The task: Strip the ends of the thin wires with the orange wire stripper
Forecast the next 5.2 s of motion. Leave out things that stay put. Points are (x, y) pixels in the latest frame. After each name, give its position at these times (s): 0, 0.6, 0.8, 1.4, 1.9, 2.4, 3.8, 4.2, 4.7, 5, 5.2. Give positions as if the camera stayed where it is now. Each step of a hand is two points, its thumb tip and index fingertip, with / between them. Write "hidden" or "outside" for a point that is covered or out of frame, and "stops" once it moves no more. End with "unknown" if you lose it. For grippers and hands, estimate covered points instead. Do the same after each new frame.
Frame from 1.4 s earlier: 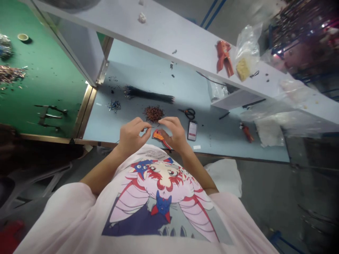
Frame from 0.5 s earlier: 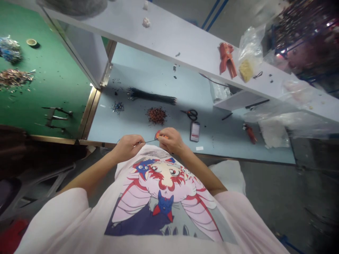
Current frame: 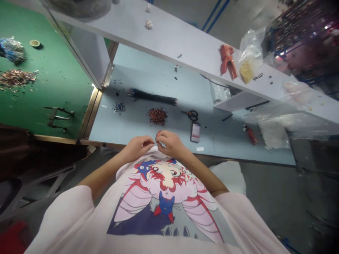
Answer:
thin black wire: (154, 144) (151, 144) hidden hidden hidden hidden (164, 123) (165, 121) (154, 131) (139, 122) (155, 128)
left hand: (153, 146)/(153, 146) (150, 144)/(151, 147) (150, 142)/(152, 144) (150, 147)/(152, 148) (153, 143)/(152, 143) (160, 153)/(155, 152) (163, 126)/(162, 125) (165, 123)/(163, 122) (142, 134)/(142, 133) (137, 127)/(137, 126) (155, 130)/(154, 128)
right hand: (159, 142)/(157, 143) (159, 145)/(156, 145) (157, 142)/(155, 142) (150, 150)/(151, 148) (155, 145)/(151, 142) (157, 150)/(159, 148) (169, 121)/(168, 121) (170, 116)/(169, 116) (228, 108)/(230, 112) (201, 120)/(201, 121) (161, 126)/(157, 124)

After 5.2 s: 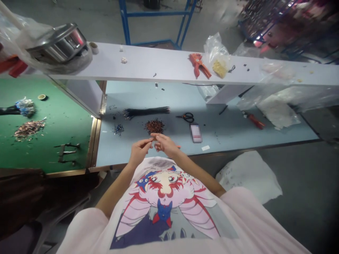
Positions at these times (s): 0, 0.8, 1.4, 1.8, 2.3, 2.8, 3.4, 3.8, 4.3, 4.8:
orange wire stripper: (164, 147) (164, 147) (164, 147) (164, 147) (164, 147) (167, 147) (164, 141) (157, 133) (166, 135) (162, 141)
thin black wire: (151, 140) (153, 143) (151, 144) (149, 146) (132, 159) (138, 137) (139, 137) (138, 135) (153, 137) (152, 139)
left hand: (151, 143)/(152, 141) (149, 149)/(151, 149) (137, 153)/(139, 153) (135, 157)/(136, 158) (150, 148)/(149, 146) (139, 141)/(136, 141) (139, 141)/(137, 141) (137, 138)/(136, 138) (153, 139)/(153, 137) (154, 143)/(157, 141)
right hand: (156, 137)/(153, 136) (170, 120)/(166, 125) (180, 117)/(174, 123) (182, 117)/(175, 120) (152, 137)/(146, 139) (168, 152)/(169, 145) (163, 146)/(162, 145) (159, 142)/(155, 136) (170, 142)/(160, 140) (171, 150)/(160, 148)

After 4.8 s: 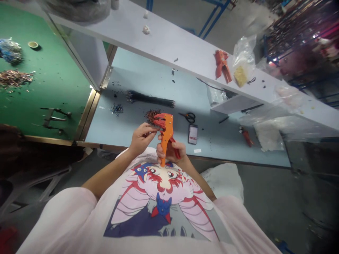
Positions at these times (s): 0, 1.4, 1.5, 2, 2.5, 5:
orange wire stripper: (167, 133) (168, 126) (168, 126) (174, 133) (160, 134) hidden
thin black wire: (155, 128) (154, 127) (149, 126) (121, 134) (104, 140) (127, 133)
left hand: (156, 132)/(159, 131) (155, 127)/(157, 126) (150, 125)/(152, 124) (136, 113)/(136, 113) (111, 125)/(111, 126) (129, 133)/(127, 134)
right hand: (172, 144)/(160, 139) (170, 128)/(164, 131) (171, 126)/(165, 128) (173, 134)/(171, 135) (160, 141)/(161, 136) unknown

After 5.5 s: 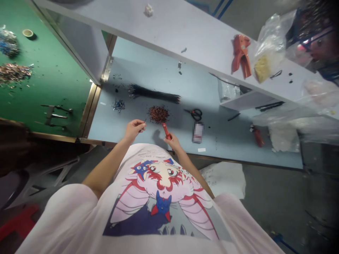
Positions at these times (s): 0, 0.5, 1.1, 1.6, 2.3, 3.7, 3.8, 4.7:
orange wire stripper: (167, 133) (165, 135) (167, 141) (168, 141) (168, 140) (166, 143) stops
thin black wire: (143, 123) (114, 136) (120, 140) (118, 140) (120, 140) (148, 135) (149, 136) (137, 132)
left hand: (147, 124)/(144, 124) (144, 128)/(145, 128) (149, 133)/(151, 134) (150, 133)/(152, 134) (150, 132)/(152, 132) (149, 135)/(151, 136) (149, 136)/(151, 137) (137, 134)/(138, 134)
right hand: (164, 139)/(166, 136) (165, 145)/(159, 139) (166, 153)/(161, 147) (166, 151)/(163, 148) (165, 151)/(164, 150) (163, 138)/(162, 131) (161, 138)/(158, 135) (171, 122)/(168, 117)

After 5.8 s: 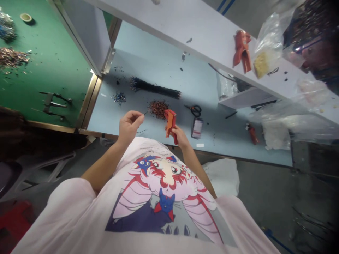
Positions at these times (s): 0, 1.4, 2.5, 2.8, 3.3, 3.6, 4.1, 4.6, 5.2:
orange wire stripper: (171, 123) (173, 129) (163, 133) stops
thin black wire: (142, 116) (150, 118) (147, 115) (149, 117) (154, 121) (152, 124) (137, 114) (149, 119) (140, 113)
left hand: (144, 117)/(143, 117) (152, 119)/(155, 119) (147, 117)/(148, 116) (149, 119)/(151, 118) (154, 122)/(155, 122) (153, 125)/(154, 126) (134, 115)/(134, 115) (151, 120)/(150, 120) (140, 116)/(139, 116)
right hand: (171, 130)/(167, 127) (170, 140)/(165, 138) (164, 137)/(166, 131) (165, 129)/(166, 124) (163, 122)/(161, 120) (161, 125)/(159, 125) (176, 117)/(173, 116) (157, 123)/(155, 117) (169, 130)/(171, 126)

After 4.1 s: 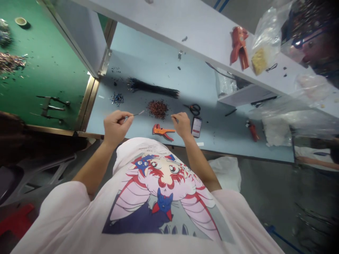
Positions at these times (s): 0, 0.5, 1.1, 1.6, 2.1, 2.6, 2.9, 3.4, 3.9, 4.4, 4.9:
orange wire stripper: (162, 132) (162, 132) (162, 132) (161, 133) hidden hidden (166, 136) (171, 133) hidden (176, 121) (181, 123)
thin black wire: (134, 115) (146, 120) (136, 114) (142, 117) (153, 118) (159, 123) (161, 126) (162, 127) (161, 123) (133, 132) (133, 129)
left hand: (130, 117)/(131, 116) (147, 121)/(147, 121) (136, 117)/(136, 117) (141, 120)/(139, 121) (152, 120)/(152, 119) (161, 124)/(161, 125) (162, 127)/(163, 127) (163, 129)/(167, 128) (163, 123)/(164, 123) (145, 112)/(141, 103) (142, 106)/(145, 108)
right hand: (174, 116)/(171, 115) (154, 123)/(153, 117) (167, 130)/(170, 125) (164, 136)/(165, 132) (172, 131)/(165, 125) (170, 137)/(162, 131) (172, 140)/(163, 136) (174, 140)/(166, 138) (166, 129)/(166, 134) (173, 124)/(169, 125) (171, 127)/(169, 127)

